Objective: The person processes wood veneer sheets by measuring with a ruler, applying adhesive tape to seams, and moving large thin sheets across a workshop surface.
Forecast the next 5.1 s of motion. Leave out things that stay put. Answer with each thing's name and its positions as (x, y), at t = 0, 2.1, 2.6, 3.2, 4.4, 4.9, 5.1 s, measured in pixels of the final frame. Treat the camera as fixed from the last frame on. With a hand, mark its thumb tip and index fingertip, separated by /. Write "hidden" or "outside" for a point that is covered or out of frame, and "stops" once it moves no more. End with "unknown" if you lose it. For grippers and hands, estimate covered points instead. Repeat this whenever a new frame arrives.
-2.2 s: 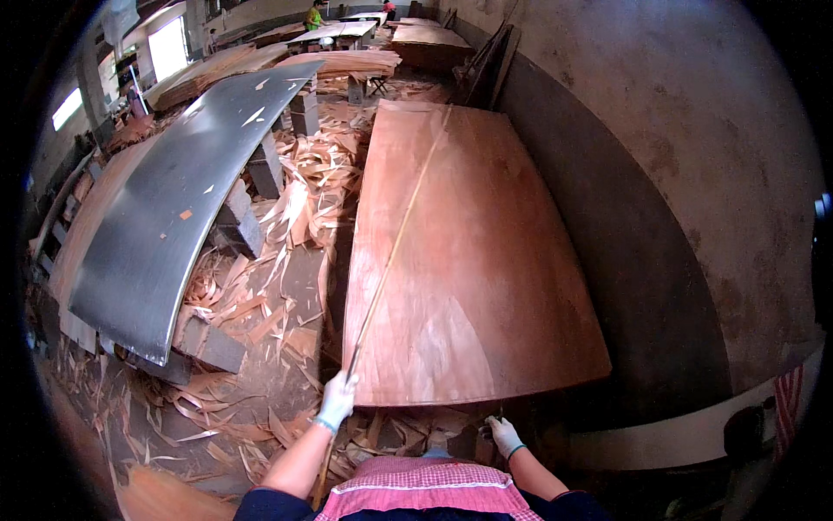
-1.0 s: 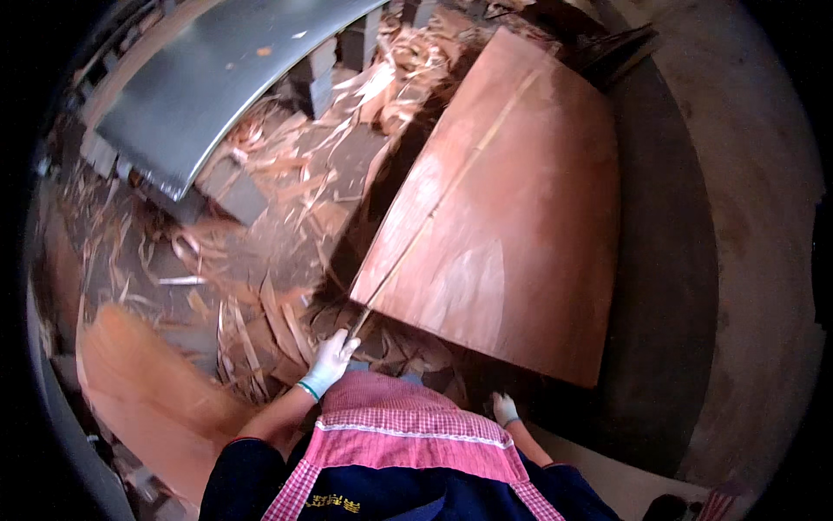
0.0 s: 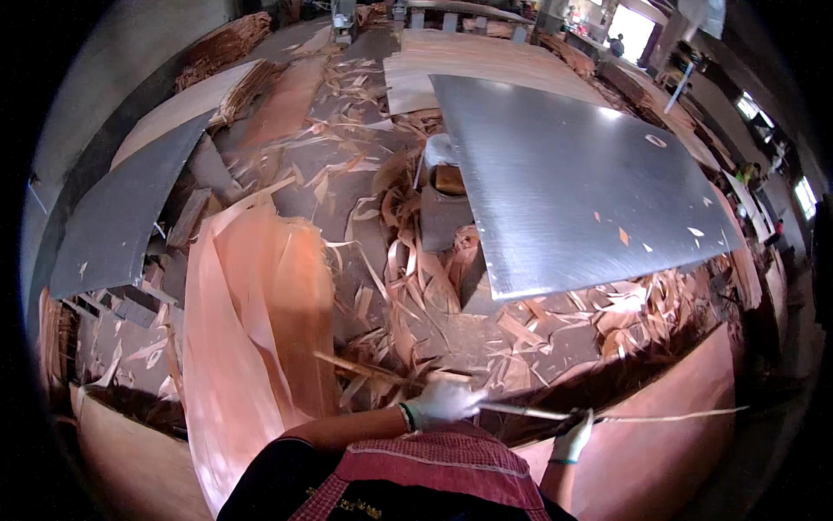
long bamboo stick: (573, 417) (418, 41) (432, 64) (446, 84) hidden (453, 56) (440, 55)
small dark knife: (575, 415) (412, 114) (404, 109) (409, 111) (411, 45) (412, 49) (410, 54)
large pale wood veneer sheet: (501, 68) (501, 68) (501, 68) (453, 96) (452, 48) (454, 59) (446, 62)
left hand: (479, 407)/(489, 390) (365, 50)/(363, 52) (395, 62)/(393, 64) (394, 78)/(391, 80) (391, 64)/(392, 65) (394, 55)/(394, 56) (393, 52)/(396, 52)
right hand: (592, 409)/(580, 413) (400, 115)/(407, 118) (405, 106)/(403, 109) (408, 109)/(411, 114) (411, 44)/(413, 46) (410, 48)/(412, 50) (408, 53)/(409, 56)

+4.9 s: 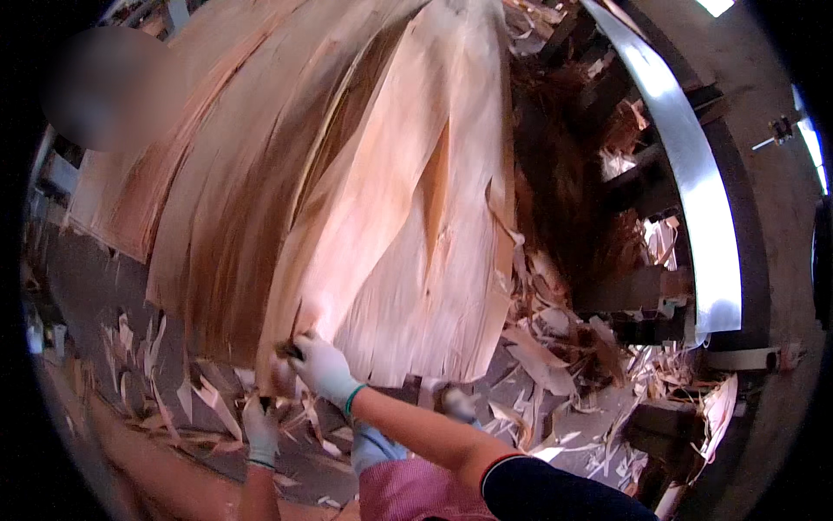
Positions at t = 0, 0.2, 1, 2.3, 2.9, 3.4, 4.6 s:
long bamboo stick: (303, 180) (273, 221) (301, 260) hidden (251, 471) (296, 443) outside
small dark knife: (292, 350) (295, 353) (420, 339) (315, 335) (378, 339) (393, 349) (575, 375)
large pale wood veneer sheet: (377, 195) (355, 227) (283, 257) hidden (179, 247) (157, 265) hidden
left hand: (265, 399)/(263, 397) (254, 402)/(236, 384) (285, 394)/(278, 397) (280, 427)/(294, 425) (193, 364)/(190, 358) (195, 336)/(188, 327) (460, 446)/(475, 433)
right hand: (292, 358)/(300, 349) (297, 361)/(306, 356) (411, 338)/(413, 337) (299, 343)/(301, 324) (355, 344)/(358, 335) (377, 355)/(380, 345) (548, 385)/(542, 375)

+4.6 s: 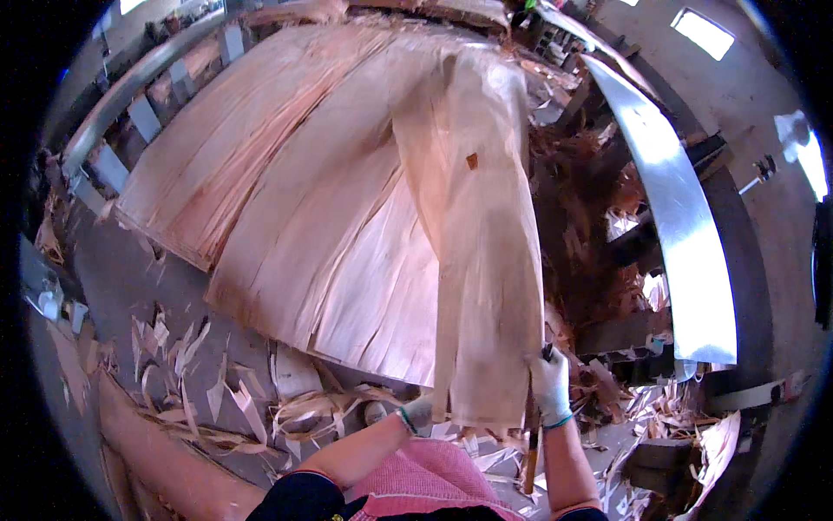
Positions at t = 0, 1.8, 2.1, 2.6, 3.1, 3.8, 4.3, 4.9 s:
long bamboo stick: (531, 458) (756, 363) (723, 370) (732, 361) (732, 361) hidden hidden (730, 349)
small dark knife: (547, 352) (727, 305) (704, 320) (719, 338) (701, 327) (705, 320) (694, 318) (698, 318)
large pale wood veneer sheet: (475, 221) (724, 245) (696, 255) (711, 273) (701, 275) (683, 273) (687, 271) (704, 272)
left hand: (475, 410)/(485, 404) (715, 331)/(711, 324) (684, 344)/(681, 335) (694, 344)/(689, 333) (686, 316)/(674, 306) (694, 353)/(686, 347) (680, 360)/(678, 363) (703, 353)/(701, 359)
right hand: (530, 358)/(526, 352) (722, 302)/(718, 304) (699, 319)/(693, 316) (716, 334)/(713, 333) (699, 330)/(699, 323) (703, 322)/(702, 320) (694, 320)/(693, 318) (697, 320)/(694, 317)

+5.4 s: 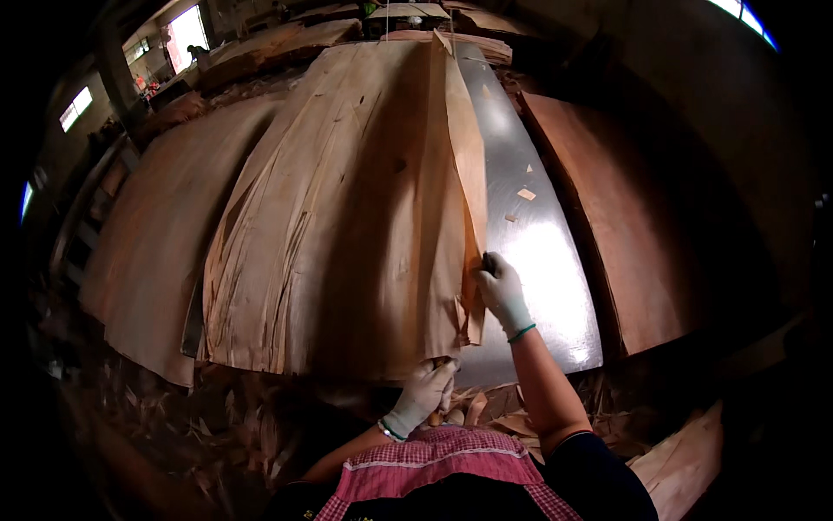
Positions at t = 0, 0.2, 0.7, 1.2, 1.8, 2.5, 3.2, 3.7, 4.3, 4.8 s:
long bamboo stick: (441, 363) (485, 58) (533, 106) (544, 212) (509, 237) (382, 214) (366, 349) (405, 381) (449, 376) (514, 213)
small dark knife: (489, 263) (528, 254) (554, 269) (466, 280) (489, 322) (448, 294) (332, 287) (356, 295) (416, 266) (612, 216)
large pale wood veneer sheet: (371, 195) (382, 196) (397, 199) (401, 199) (376, 217) (361, 210) (361, 197) (378, 190) (394, 201) (432, 197)
left hand: (454, 363)/(454, 379) (481, 361)/(472, 388) (490, 382)/(490, 386) (494, 392)/(487, 402) (455, 389)/(454, 397) (360, 403)/(355, 409) (382, 387)/(378, 395) (422, 391)/(424, 400) (458, 381)/(455, 391) (498, 343)/(498, 357)
right hand: (479, 271)/(480, 269) (519, 259)/(521, 256) (540, 272)/(541, 271) (473, 289)/(476, 280) (474, 324)/(475, 331) (435, 303)/(445, 289) (345, 293)/(348, 292) (369, 302)/(369, 295) (411, 279)/(410, 263) (596, 225)/(591, 210)

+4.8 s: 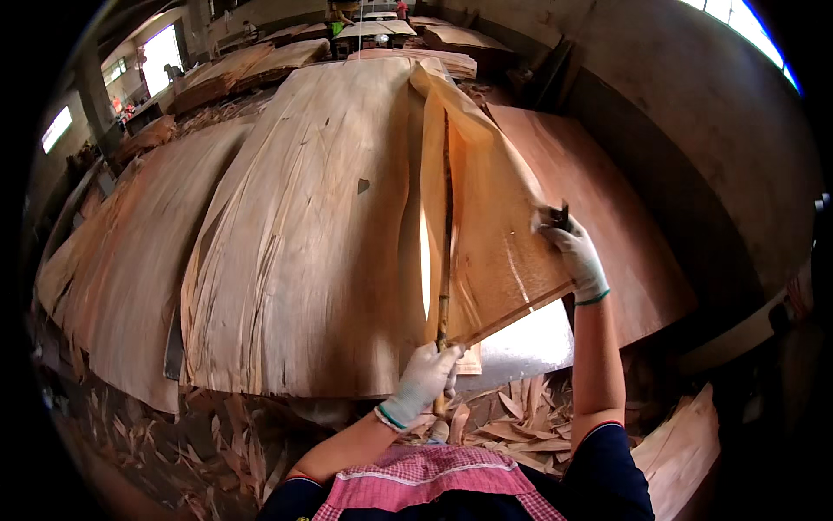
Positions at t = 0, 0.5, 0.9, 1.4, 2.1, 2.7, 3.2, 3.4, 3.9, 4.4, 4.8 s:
long bamboo stick: (448, 221) (420, 172) (399, 163) (308, 215) (293, 249) (296, 264) (292, 274) (295, 278) (301, 235) (305, 213) (305, 204)
small dark knife: (560, 216) (619, 178) (603, 223) (636, 236) (581, 308) (499, 313) (529, 373) (535, 374) (531, 372) (548, 385) (520, 345)
large pale wood veneer sheet: (384, 215) (390, 219) (390, 217) (388, 216) (380, 237) (382, 250) (379, 255) (378, 256) (369, 225) (366, 220) (370, 210)
left hand: (458, 348)/(459, 362) (425, 240)/(418, 258) (375, 259)/(367, 271) (292, 359)/(287, 365) (273, 390)/(275, 398) (270, 392)/(279, 396) (274, 392)/(282, 397) (279, 390)/(286, 394) (282, 389)/(283, 389) (297, 417)/(296, 416) (281, 367)/(281, 366)
right hand: (544, 226)/(539, 212) (602, 184)/(596, 178) (592, 228)/(588, 226) (633, 238)/(617, 235) (571, 315)/(579, 312) (483, 315)/(488, 322) (515, 370)/(515, 373) (528, 368)/(523, 378) (518, 366)/(521, 368) (531, 380)/(541, 372) (505, 347)/(511, 346)

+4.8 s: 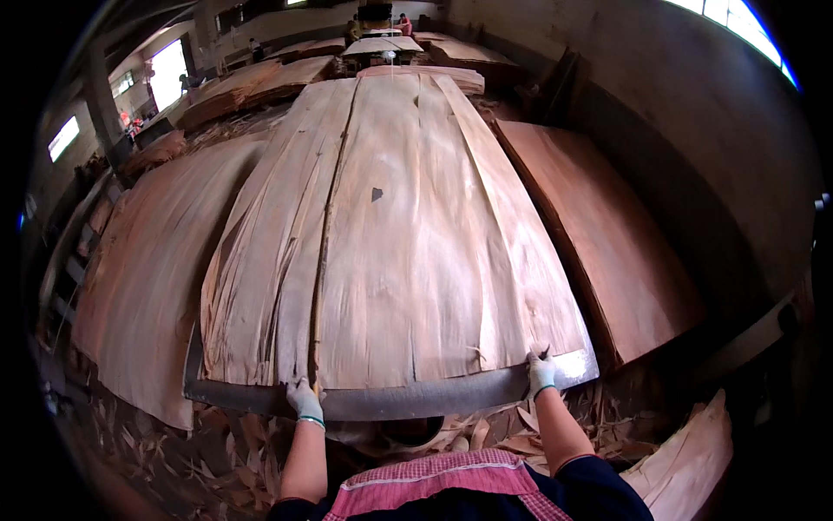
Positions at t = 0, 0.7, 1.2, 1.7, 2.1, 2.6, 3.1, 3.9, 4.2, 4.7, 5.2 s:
long bamboo stick: (328, 215) (319, 208) (323, 219) (311, 226) (310, 227) (306, 251) (290, 301) (321, 260) stops
small dark knife: (544, 353) (530, 353) (540, 374) (532, 369) (540, 382) (546, 376) (526, 410) (401, 425) (414, 438) (472, 422) (459, 440)
large pale wood veneer sheet: (393, 221) (382, 228) (392, 230) (390, 241) (382, 239) (386, 241) (358, 278) (376, 246) stops
white adhesive tape strip: hidden hidden hidden hidden hidden hidden hidden (380, 429) (385, 429) (389, 456) (430, 435)
left hand: (303, 378)/(302, 377) (302, 375)/(300, 374) (290, 394)/(294, 392) (277, 389)/(279, 389) (285, 399)/(286, 396) (288, 397)/(290, 398) (285, 387)/(292, 391) (381, 433)/(385, 432) (374, 420)/(379, 414) (385, 467)/(360, 449) (412, 434)/(413, 436)
right hand: (529, 355)/(535, 354) (536, 352)/(540, 351) (531, 374)/(534, 375) (520, 367)/(525, 373) (528, 380)/(532, 381) (532, 372)/(536, 376) (519, 407)/(516, 415) (407, 431)/(397, 421) (412, 443)/(407, 438) (473, 427)/(466, 413) (467, 445)/(457, 431)

